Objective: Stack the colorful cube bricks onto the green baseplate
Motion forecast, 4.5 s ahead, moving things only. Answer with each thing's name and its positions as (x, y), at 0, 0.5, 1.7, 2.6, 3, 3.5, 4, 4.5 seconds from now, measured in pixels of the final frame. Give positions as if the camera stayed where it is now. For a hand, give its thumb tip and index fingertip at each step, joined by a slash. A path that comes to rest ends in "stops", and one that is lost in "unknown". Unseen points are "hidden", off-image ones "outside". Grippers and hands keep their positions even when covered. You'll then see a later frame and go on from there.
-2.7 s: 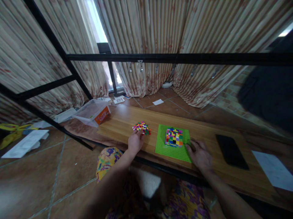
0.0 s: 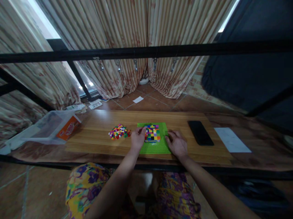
small red brick: hidden hidden hidden (139, 133) (147, 133) (147, 135) (146, 138) (146, 138)
left hand: (145, 128)/(146, 130) (146, 128)/(146, 129) (114, 140)/(114, 139) (140, 135)/(141, 134) (145, 132)/(146, 132) (145, 132)/(146, 133) (143, 132)/(144, 136) (110, 143)/(111, 142)

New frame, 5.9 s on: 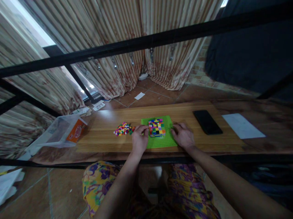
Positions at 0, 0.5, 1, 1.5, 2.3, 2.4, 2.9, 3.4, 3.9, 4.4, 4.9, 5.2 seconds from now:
small white brick: hidden hidden hidden hidden hidden hidden hidden (113, 134) (114, 133) (148, 128) (153, 124) hidden
left hand: (147, 129)/(150, 128) (150, 128)/(152, 122) (151, 128)/(151, 121) (150, 127)/(150, 122) (150, 126)/(150, 123) (151, 126)/(150, 123) (126, 142)/(127, 139) (116, 137)/(116, 135) (117, 137)/(119, 136) (147, 131)/(149, 130) (152, 126)/(155, 126) (152, 127)/(154, 127)

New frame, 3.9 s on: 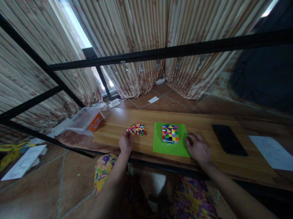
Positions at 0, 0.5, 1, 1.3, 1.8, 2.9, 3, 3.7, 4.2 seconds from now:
small white brick: (127, 130) (162, 132) (167, 130) hidden hidden hidden hidden hidden hidden
left hand: (130, 135)/(131, 134) (160, 135)/(163, 135) (166, 132)/(169, 132) (165, 132)/(168, 133) (165, 136)/(168, 132) (129, 136)/(130, 133) (125, 134)/(126, 131) (127, 132)/(128, 131) (141, 142)/(142, 141)

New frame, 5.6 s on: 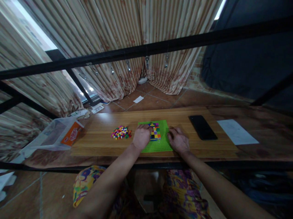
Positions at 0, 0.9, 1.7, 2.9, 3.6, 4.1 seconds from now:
small orange brick: hidden hidden hidden (128, 138) (138, 150) (157, 131)
left hand: (150, 132)/(151, 133) (148, 136)/(152, 131) (120, 147)/(121, 148) (126, 148)/(127, 152) stops
right hand: (169, 134)/(169, 131) (170, 134)/(169, 131) (170, 134)/(169, 132) (130, 139)/(126, 137) (141, 152)/(137, 151) (159, 133)/(156, 132)

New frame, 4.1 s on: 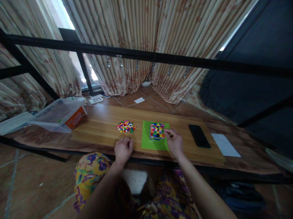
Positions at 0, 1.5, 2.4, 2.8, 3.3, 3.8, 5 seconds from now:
small orange brick: (164, 130) (157, 127) (157, 128) hidden hidden hidden hidden
small green brick: (131, 131) (131, 131) (131, 131) (131, 131) (131, 131) (131, 131) (159, 129)
right hand: (166, 132)/(162, 132) (158, 130)/(155, 129) (160, 133)/(156, 128) (159, 135)/(156, 127) (160, 133)/(157, 125) (134, 134)/(130, 132) (161, 130)/(158, 131)

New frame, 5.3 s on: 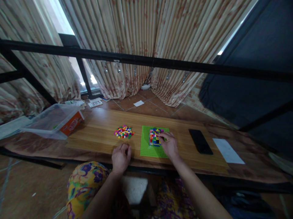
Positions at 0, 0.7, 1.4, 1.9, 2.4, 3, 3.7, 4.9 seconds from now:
small red brick: hidden hidden hidden hidden hidden (130, 137) (159, 145) (160, 135)
right hand: (159, 136)/(156, 137) (163, 136)/(160, 134) (161, 139)/(158, 133) (160, 138)/(157, 133) (129, 138)/(127, 138) (132, 140)/(128, 140) (161, 147)/(158, 146) (161, 137)/(159, 137)

